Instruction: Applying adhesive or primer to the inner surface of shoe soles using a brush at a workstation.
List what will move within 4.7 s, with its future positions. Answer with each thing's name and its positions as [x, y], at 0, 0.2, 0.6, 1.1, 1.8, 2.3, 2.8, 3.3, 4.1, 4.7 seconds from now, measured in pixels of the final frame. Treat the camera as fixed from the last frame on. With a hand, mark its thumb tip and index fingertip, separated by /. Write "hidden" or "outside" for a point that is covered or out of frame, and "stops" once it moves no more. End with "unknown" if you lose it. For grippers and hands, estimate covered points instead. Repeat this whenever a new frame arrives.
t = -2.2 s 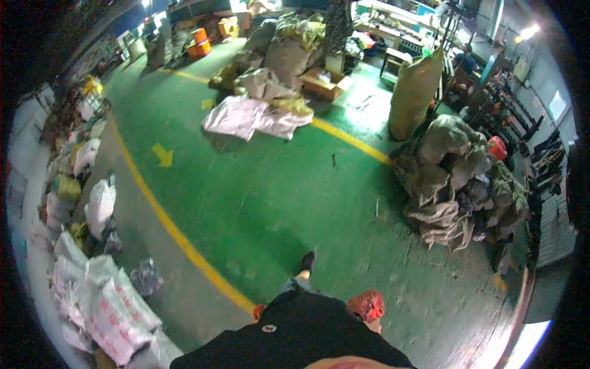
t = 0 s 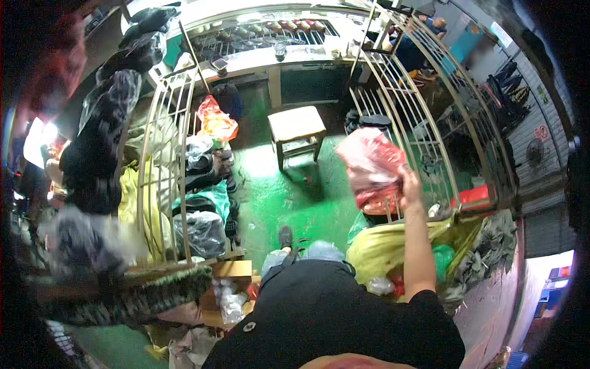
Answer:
red plastic bag of soles: [372, 168] [415, 122] [416, 105] stops
red plastic bag: [253, 291] [250, 249] [230, 174] [261, 69] [266, 56] [266, 55] [265, 56] stops
left hand: [76, 290]/[73, 275] [255, 262]/[232, 254] [226, 171]/[210, 166] [255, 65]/[250, 65] [266, 59]/[261, 54] [267, 57]/[263, 54] [269, 61]/[262, 58] [274, 65]/[263, 56] stops
right hand: [402, 168]/[400, 164] [440, 131]/[435, 130] [368, 138]/[368, 141] [325, 101]/[329, 102] [285, 70]/[283, 57] [285, 71]/[284, 59] [277, 54]/[281, 46] [264, 49]/[265, 49] [263, 49]/[263, 52] [264, 45]/[266, 47]

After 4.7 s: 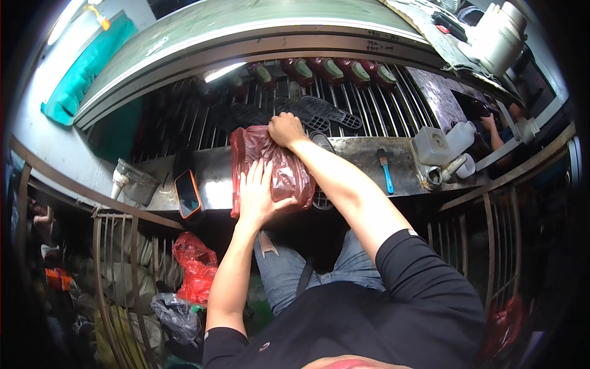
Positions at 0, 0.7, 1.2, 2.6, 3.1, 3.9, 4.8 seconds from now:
red plastic bag: [272, 170] [265, 167] [267, 170] [248, 205] [240, 197] [229, 236] [262, 190]
stack of black shoe soles: hidden [276, 160] [276, 160] [276, 160] [276, 160] [239, 206] hidden
left hand: [292, 201]/[268, 162] [271, 190]/[264, 163] [274, 205]/[275, 200] [232, 229]/[231, 224] [223, 232]/[225, 226] [177, 250]/[200, 227] [226, 191]/[218, 182]
right hand: [271, 122]/[276, 124] [265, 209]/[271, 208] [293, 214]/[286, 192] [317, 229]/[313, 227] [314, 238]/[316, 233] [294, 222]/[292, 209] [282, 146]/[281, 142]

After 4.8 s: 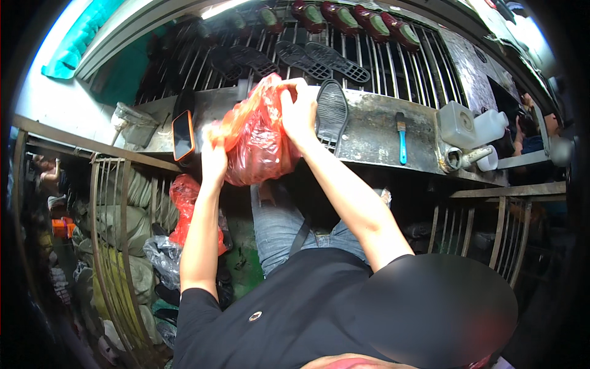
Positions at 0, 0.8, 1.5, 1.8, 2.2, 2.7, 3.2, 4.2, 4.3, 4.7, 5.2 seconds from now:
red plastic bag: [255, 137] [240, 186] [247, 247] [204, 238] [212, 236] [204, 235] [214, 235] stops
stack of black shoe soles: hidden [274, 126] [260, 151] [260, 148] [261, 147] [261, 140] [273, 132] stops
blue-handled brush: [402, 139] [402, 139] [402, 139] [402, 139] [402, 139] [402, 139] [397, 138] [415, 156] [417, 164] [459, 181] [456, 186]
black shoe sole: hidden hidden hidden hidden hidden hidden [236, 130] [224, 116] [231, 107] [340, 181] [375, 181]
left hand: [221, 135]/[215, 126] [238, 174]/[226, 154] [205, 261]/[209, 254] [170, 243]/[172, 235] [207, 221]/[195, 224] [199, 216]/[180, 216] [234, 149]/[230, 138] [219, 135]/[218, 130] [219, 135]/[219, 127] [314, 181]/[344, 182] [341, 183]/[362, 186]
right hand: [284, 90]/[283, 86] [270, 225]/[265, 218] [250, 141]/[241, 130] [253, 140]/[242, 130] [257, 142]/[244, 130] [247, 145]/[241, 132] [389, 155]/[398, 141] [410, 151]/[413, 143] [411, 159]/[413, 152] [458, 178]/[459, 175] [452, 177]/[452, 173]

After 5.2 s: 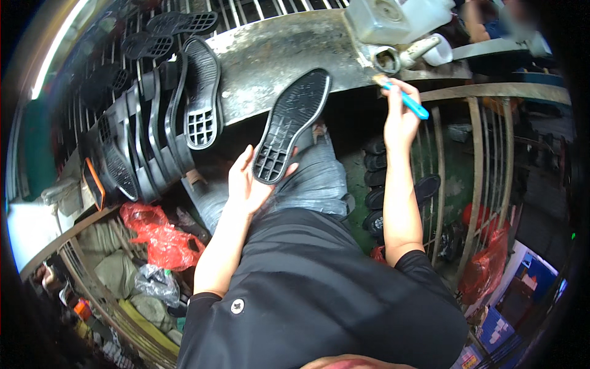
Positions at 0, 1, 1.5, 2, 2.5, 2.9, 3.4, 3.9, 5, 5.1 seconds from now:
blue-handled brush: [402, 96] [398, 79] [292, 146] [332, 99] [358, 81] [306, 114] [324, 88] [286, 74] [288, 68] [289, 68]
black shoe sole: [289, 125] [289, 122] [285, 116] [286, 119] [287, 121] [281, 120] [270, 110] [224, 4] [208, 13] [208, 13]
black shoe sole: hidden hidden hidden hidden hidden hidden hidden [134, 147] [146, 140] [146, 142]
left hand: [250, 144]/[277, 135] [245, 144]/[267, 127] [233, 142]/[260, 130] [236, 139]/[260, 122] [234, 141]/[263, 123] [234, 138]/[262, 121] [226, 130]/[249, 109] [226, 13]/[210, 10] [140, 158]/[134, 152] [138, 158]/[133, 152]
right hand: [393, 86]/[391, 81] [392, 74]/[395, 71] [278, 152]/[277, 137] [323, 94]/[329, 95] [348, 73]/[350, 72] [291, 111]/[293, 104] [308, 85]/[307, 90] [275, 71]/[279, 58] [279, 65]/[282, 55] [279, 65]/[282, 55]

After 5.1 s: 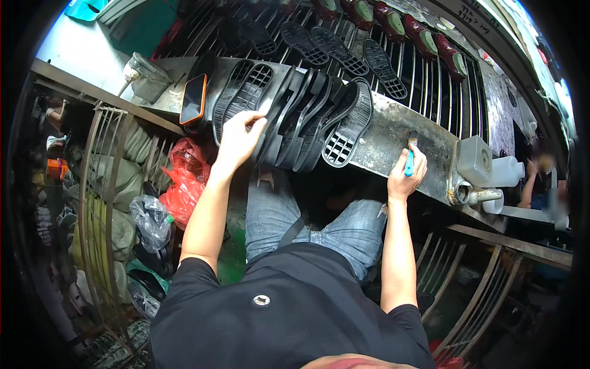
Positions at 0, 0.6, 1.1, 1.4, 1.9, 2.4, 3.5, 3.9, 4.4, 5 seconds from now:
blue-handled brush: [410, 157] [411, 160] [467, 217] [464, 215] [420, 196] [439, 215] [420, 196] [452, 189] [421, 188] [443, 184]
black shoe sole: [274, 114] [270, 97] [360, 180] [378, 192] [379, 193] [392, 202] [386, 187] [388, 190] [383, 186] [394, 172]
left hand: [262, 120]/[259, 111] [253, 106]/[254, 94] [336, 171]/[364, 188] [357, 182]/[374, 196] [351, 188]/[369, 194] [368, 201]/[381, 198] [351, 177]/[369, 178] [356, 177]/[373, 179] [352, 174]/[371, 176] [361, 160]/[379, 160]
right hand: [405, 149]/[412, 145] [404, 151]/[413, 146] [464, 209]/[465, 206] [464, 210]/[466, 208] [412, 189]/[413, 185] [439, 207]/[441, 208] [415, 191]/[415, 196] [445, 182]/[445, 184] [416, 187]/[417, 184] [432, 176]/[431, 176]

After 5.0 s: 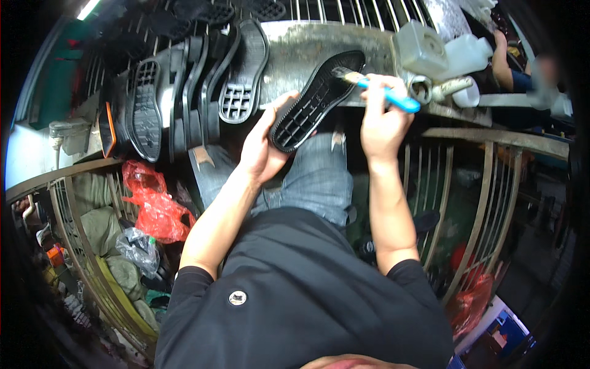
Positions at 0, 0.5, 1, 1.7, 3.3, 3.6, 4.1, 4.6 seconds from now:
blue-handled brush: [377, 89] [340, 77] [347, 75] [344, 69] [356, 109] [386, 124] [417, 119] [316, 168]
black shoe sole: [315, 100] [303, 2] [294, 3] [294, 3] [294, 3] [294, 3] [294, 3] hidden
black shoe sole: hidden [179, 102] [179, 102] [176, 104] [314, 128] [325, 132] [323, 120] [322, 119]
left hand: [266, 104]/[292, 94] [298, 8]/outside [297, 34]/[296, 19] [150, 115]/[141, 105] [282, 134]/[309, 131] [294, 135]/[323, 135] [274, 123]/[301, 119] [270, 126]/[299, 121]
right hand: [357, 85]/[356, 85] [328, 73]/[339, 62] [336, 69]/[343, 61] [335, 65]/[341, 58] [349, 107]/[346, 104] [378, 116]/[382, 115] [404, 107]/[406, 105] [301, 171]/[302, 163]

